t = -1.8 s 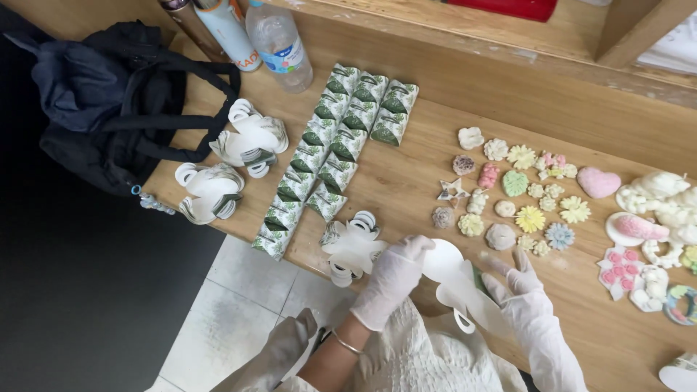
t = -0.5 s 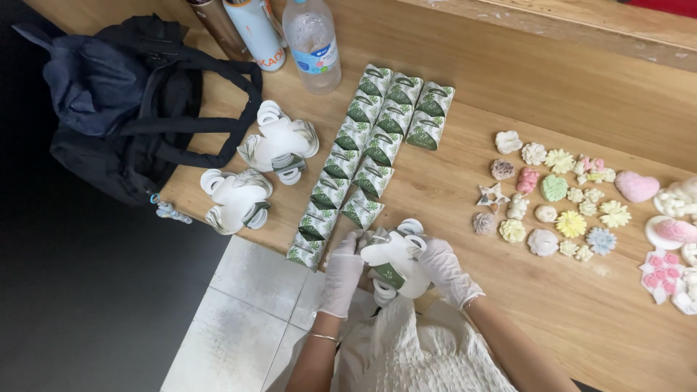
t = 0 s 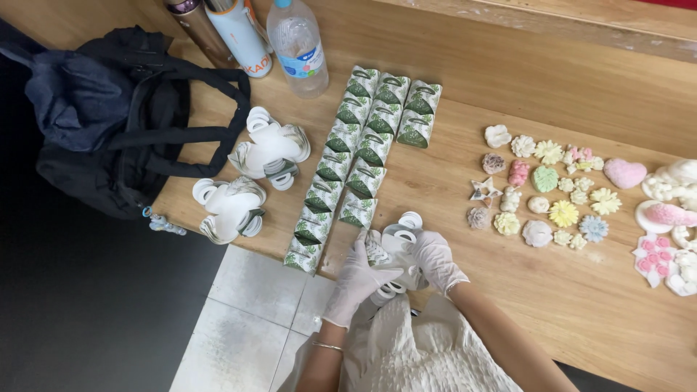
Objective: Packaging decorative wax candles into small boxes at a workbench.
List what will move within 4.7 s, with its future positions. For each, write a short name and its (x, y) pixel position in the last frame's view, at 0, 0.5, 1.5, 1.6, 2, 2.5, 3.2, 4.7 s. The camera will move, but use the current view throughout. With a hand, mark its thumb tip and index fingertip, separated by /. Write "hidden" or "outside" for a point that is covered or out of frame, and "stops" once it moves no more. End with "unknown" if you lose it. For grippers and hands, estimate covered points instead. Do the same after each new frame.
green leaf-print gift box: (414, 130) (414, 130) (421, 136) (426, 139) (482, 175) (579, 210) (629, 209) (627, 224)
left hand: (397, 269)/(365, 229) (366, 257)/(354, 240) (411, 131)/(413, 118) (412, 144)/(418, 124) (475, 177)/(470, 160) (583, 187)/(566, 190) (605, 239)/(609, 192) (609, 224)/(583, 200)
right hand: (405, 248)/(411, 240) (439, 262)/(442, 257) (506, 303)/(501, 299) (507, 302)/(501, 299) (503, 275)/(499, 266) (580, 233)/(565, 203) (630, 233)/(600, 205) (627, 250)/(624, 207)

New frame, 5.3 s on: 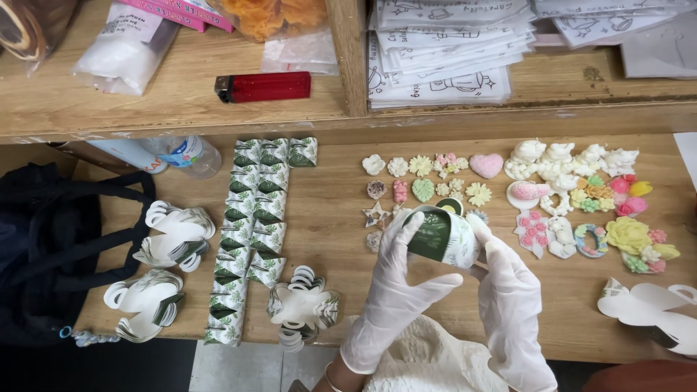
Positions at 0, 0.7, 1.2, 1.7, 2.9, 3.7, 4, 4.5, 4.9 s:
green leaf-print gift box: (441, 236) (423, 242) (432, 255) (426, 244) (427, 258) (431, 268) (435, 272) (439, 269) (435, 254)
left hand: (459, 278)/(424, 219) (381, 229)/(417, 224) (416, 254)/(427, 219) (441, 273)/(411, 221) (465, 299)/(408, 226) (474, 304)/(403, 247) (478, 309)/(405, 251) (477, 302)/(409, 252) (458, 301)/(406, 221)
right hand: (485, 251)/(477, 225) (479, 262)/(486, 227) (449, 285)/(461, 241) (433, 286)/(471, 229) (461, 277)/(464, 264) (465, 277)/(472, 250) (462, 274)/(468, 249) (462, 273)/(481, 257) (502, 257)/(511, 249)

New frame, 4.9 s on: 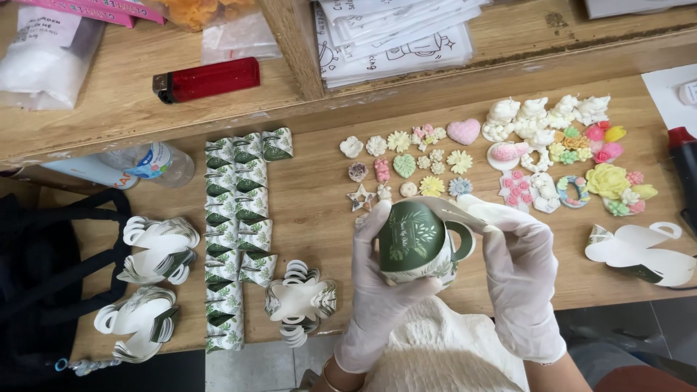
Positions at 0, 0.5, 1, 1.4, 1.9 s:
green leaf-print gift box: (417, 241) (438, 242) (440, 239) (461, 221) (468, 227)
left hand: (442, 289)/(382, 211) (388, 247)/(416, 213) (384, 227)/(399, 205) (456, 243)/(424, 198) (443, 234)/(436, 211)
right hand: (487, 232)/(494, 223) (498, 212)/(484, 193) (464, 250)/(449, 202) (452, 240)/(501, 197) (433, 245)/(513, 217)

